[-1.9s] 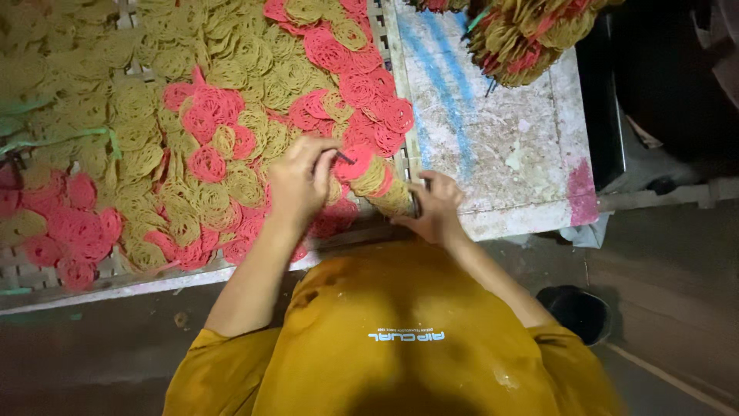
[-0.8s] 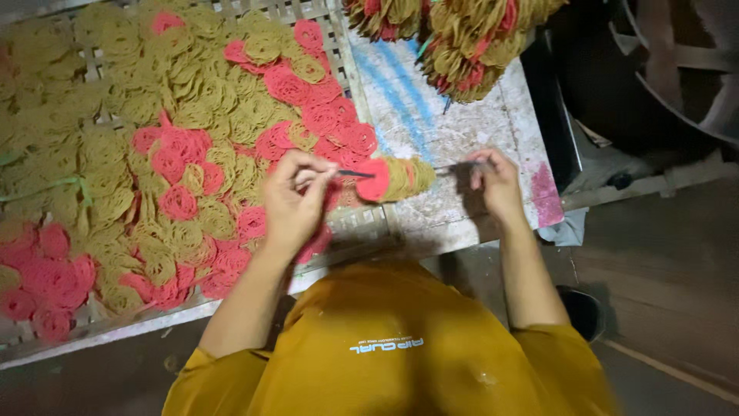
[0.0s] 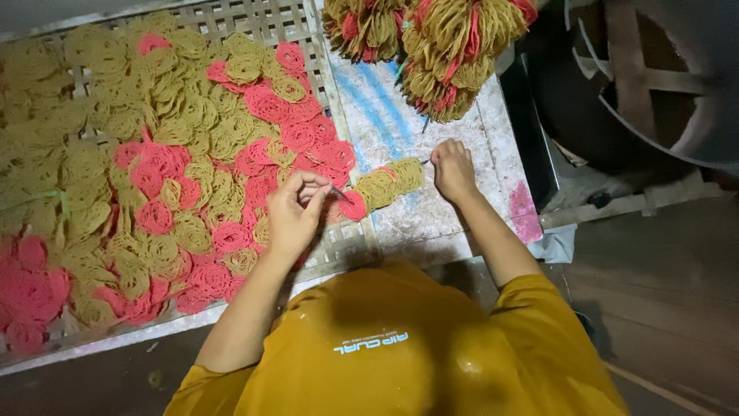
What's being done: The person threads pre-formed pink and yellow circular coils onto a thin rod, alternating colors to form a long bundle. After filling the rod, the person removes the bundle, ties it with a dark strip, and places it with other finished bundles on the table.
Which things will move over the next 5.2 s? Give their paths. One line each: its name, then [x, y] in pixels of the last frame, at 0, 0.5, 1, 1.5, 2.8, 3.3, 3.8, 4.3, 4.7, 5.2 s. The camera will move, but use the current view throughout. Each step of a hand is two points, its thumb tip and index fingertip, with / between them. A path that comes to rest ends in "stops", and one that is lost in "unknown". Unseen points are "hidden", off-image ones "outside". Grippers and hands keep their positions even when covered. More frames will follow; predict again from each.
dark strip threaded with coils: [385, 186] [425, 173] [406, 178] [398, 183] [416, 179] [408, 181] stops
yellow coil: hidden hidden hidden [261, 145] [352, 182] hidden hidden hidden hidden hidden
yellow coil: hidden hidden hidden hidden hidden hidden [205, 128] [314, 172] [331, 186] hidden
left hand: [327, 187]/[326, 184] [345, 186]/[343, 182] [331, 205]/[328, 200] [266, 161]/[259, 144] [330, 189]/[334, 179] [354, 189]/[354, 171] [215, 125]/[216, 118] [304, 177]/[315, 165] [323, 186]/[327, 178] [239, 137]/[215, 127]
right hand: [432, 153]/[433, 154] [487, 140]/[484, 143] [333, 208]/[333, 198] [337, 184]/[328, 181] [379, 175]/[375, 168] [365, 192]/[362, 173] [345, 183]/[342, 181] [325, 182]/[327, 181] [345, 181]/[344, 165] [346, 185]/[340, 182]

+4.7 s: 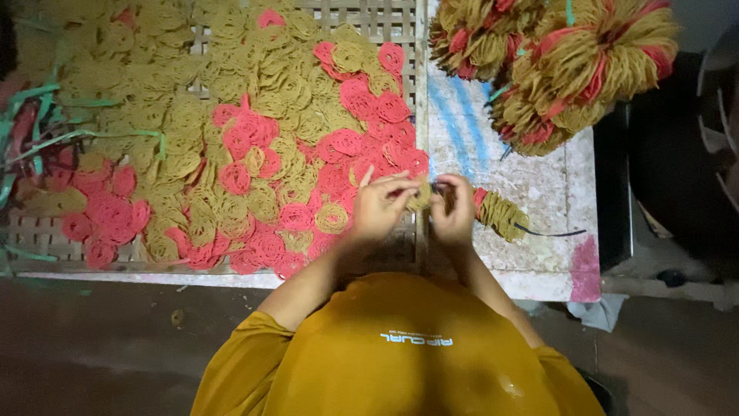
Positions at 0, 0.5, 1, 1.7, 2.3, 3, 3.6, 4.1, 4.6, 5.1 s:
yellow coil: hidden hidden [374, 150] [419, 186] hidden hidden hidden hidden hidden hidden
yellow coil: hidden hidden hidden hidden hidden [396, 184] [421, 194] hidden hidden hidden
left hand: [411, 192]/[416, 185] [341, 125]/[323, 111] [366, 149]/[372, 140] [410, 183]/[423, 175] [313, 139]/[309, 111] [383, 185]/[389, 178] [410, 193]/[414, 187] [319, 168]/[345, 133] [335, 168]/[334, 135] [385, 168]/[389, 161]
right hand: [438, 194]/[441, 178] [433, 197]/[427, 192] [416, 186]/[412, 184] [423, 185]/[420, 188] [420, 194]/[415, 191] [413, 196]/[412, 198] [423, 198]/[423, 195] [429, 198]/[424, 192] [413, 198]/[408, 196] [414, 192]/[409, 191]

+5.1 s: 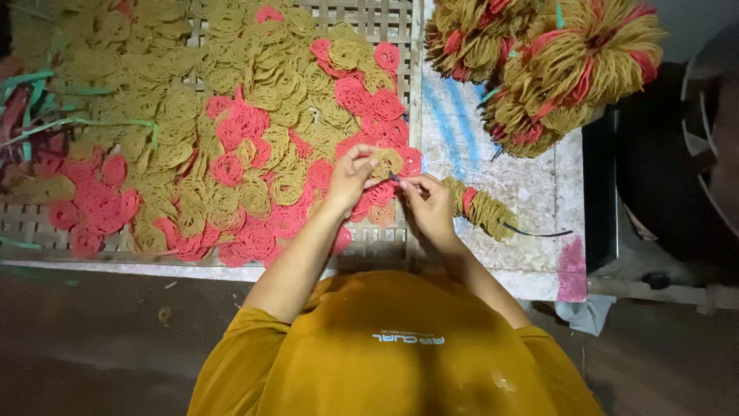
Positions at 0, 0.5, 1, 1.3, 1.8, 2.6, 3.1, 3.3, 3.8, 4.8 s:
yellow coil: [387, 163] [398, 183] [409, 202] [407, 197] hidden hidden hidden hidden hidden hidden
yellow coil: hidden hidden hidden hidden [340, 175] [404, 194] [403, 199] hidden hidden hidden
yellow coil: hidden hidden hidden hidden hidden hidden hidden [266, 134] [377, 164] [409, 191]
left hand: [377, 160]/[381, 153] [391, 177]/[406, 173] [405, 183]/[414, 178] [317, 184]/[319, 158] [330, 171]/[344, 156] [397, 182]/[406, 175] [278, 155]/[258, 132] [285, 133]/[278, 124] [370, 162]/[368, 161] [399, 174]/[408, 170]
right hand: [404, 184]/[400, 183] [409, 181]/[407, 183] [413, 189]/[415, 180] [416, 182]/[415, 180] [392, 191]/[390, 192] [414, 187]/[419, 171] [406, 186]/[406, 185] [401, 185]/[400, 182] [396, 182]/[396, 182] [431, 180]/[437, 163]

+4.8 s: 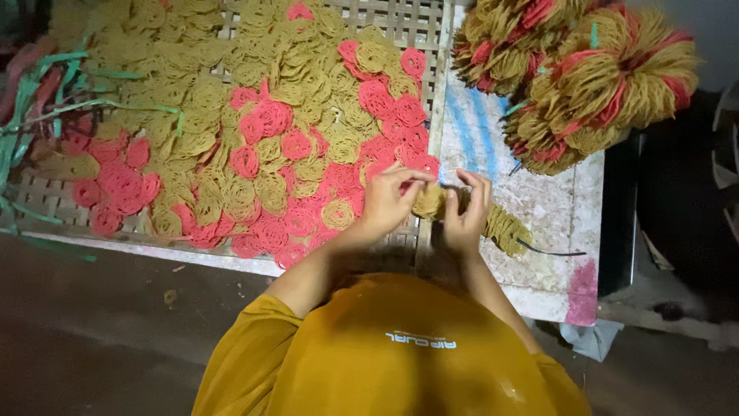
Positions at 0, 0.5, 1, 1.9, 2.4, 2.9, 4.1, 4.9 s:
yellow coil: [343, 149] [343, 151] [392, 167] [419, 182] [434, 196] hidden hidden hidden
pink coil: hidden hidden hidden hidden [405, 162] [396, 169] [438, 195] hidden
left hand: [419, 182]/[429, 179] [353, 157]/[344, 141] [382, 164]/[395, 155] [412, 179]/[421, 173] [420, 187]/[422, 163] [389, 168]/[391, 151] [429, 184]/[437, 179] [398, 181]/[402, 160]
right hand: [452, 192]/[459, 175] [431, 195]/[431, 192] [418, 192]/[418, 196] [430, 185]/[429, 180] [444, 185]/[439, 179] [419, 194]/[421, 192] [437, 195]/[440, 183] [422, 196]/[423, 196]

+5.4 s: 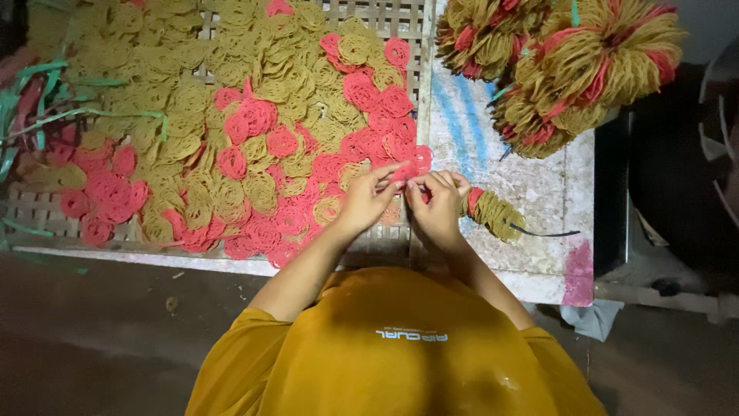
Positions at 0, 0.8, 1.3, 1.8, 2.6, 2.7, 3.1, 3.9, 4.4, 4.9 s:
dark strip threaded with coils: [484, 208] [486, 200] [509, 210] [519, 193] [492, 186] [490, 186] [477, 187] [480, 181] [486, 181] [489, 184]
pink coil: [405, 172] [440, 182] [489, 181] [476, 182] [442, 192] [439, 192] hidden hidden hidden hidden
yellow coil: hidden hidden hidden hidden hidden hidden hidden [376, 151] [376, 165] [406, 178]
left hand: [397, 186]/[401, 166] [442, 176]/[449, 172] [485, 167]/[497, 163] [445, 174]/[452, 171] [413, 184]/[419, 181] [416, 189]/[421, 187] [363, 164]/[366, 153] [364, 158]/[362, 130] [366, 160]/[372, 151] [402, 181]/[410, 165]
right hand: [409, 183]/[412, 184] [536, 239]/[539, 238] [564, 228]/[562, 230] [584, 199]/[581, 201] [554, 173]/[561, 165] [475, 185]/[475, 177] [418, 190]/[414, 188] [401, 182]/[401, 180] [406, 188]/[404, 186] [412, 183]/[414, 183]

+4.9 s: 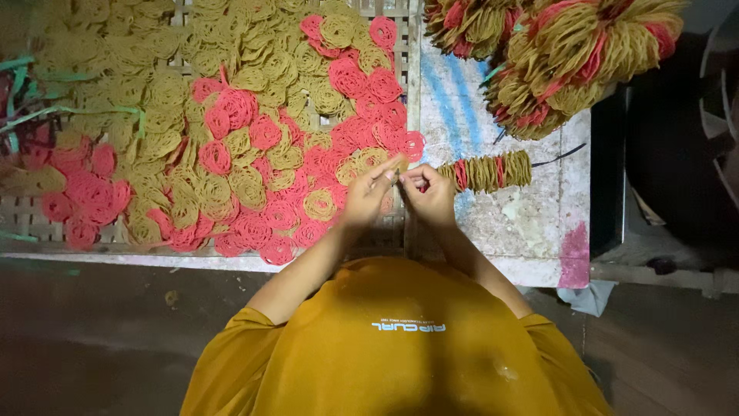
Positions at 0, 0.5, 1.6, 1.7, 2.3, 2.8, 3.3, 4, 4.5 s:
yellow coil: [395, 170] [418, 183] hidden hidden hidden hidden hidden hidden hidden
yellow coil: [371, 159] [371, 159] [386, 164] [388, 164] [400, 172] [424, 167] [408, 187] hidden hidden
yellow coil: [350, 172] [350, 172] [350, 172] [350, 172] [350, 172] [350, 172] [350, 172] [355, 163] [392, 170]
left hand: [391, 174]/[399, 156] [408, 173]/[414, 167] [378, 161]/[391, 143] [381, 162]/[392, 143] [392, 169]/[407, 160] [412, 172]/[422, 161] [410, 168]/[416, 156] [351, 159]/[355, 146] [384, 168]/[397, 157]
right hand: [402, 175]/[404, 175] [445, 178]/[431, 165] [399, 177]/[402, 178] [399, 177]/[402, 177] [404, 177]/[407, 178] [423, 175]/[425, 174] [418, 175]/[415, 171] [390, 186]/[393, 186] [397, 182]/[401, 183]

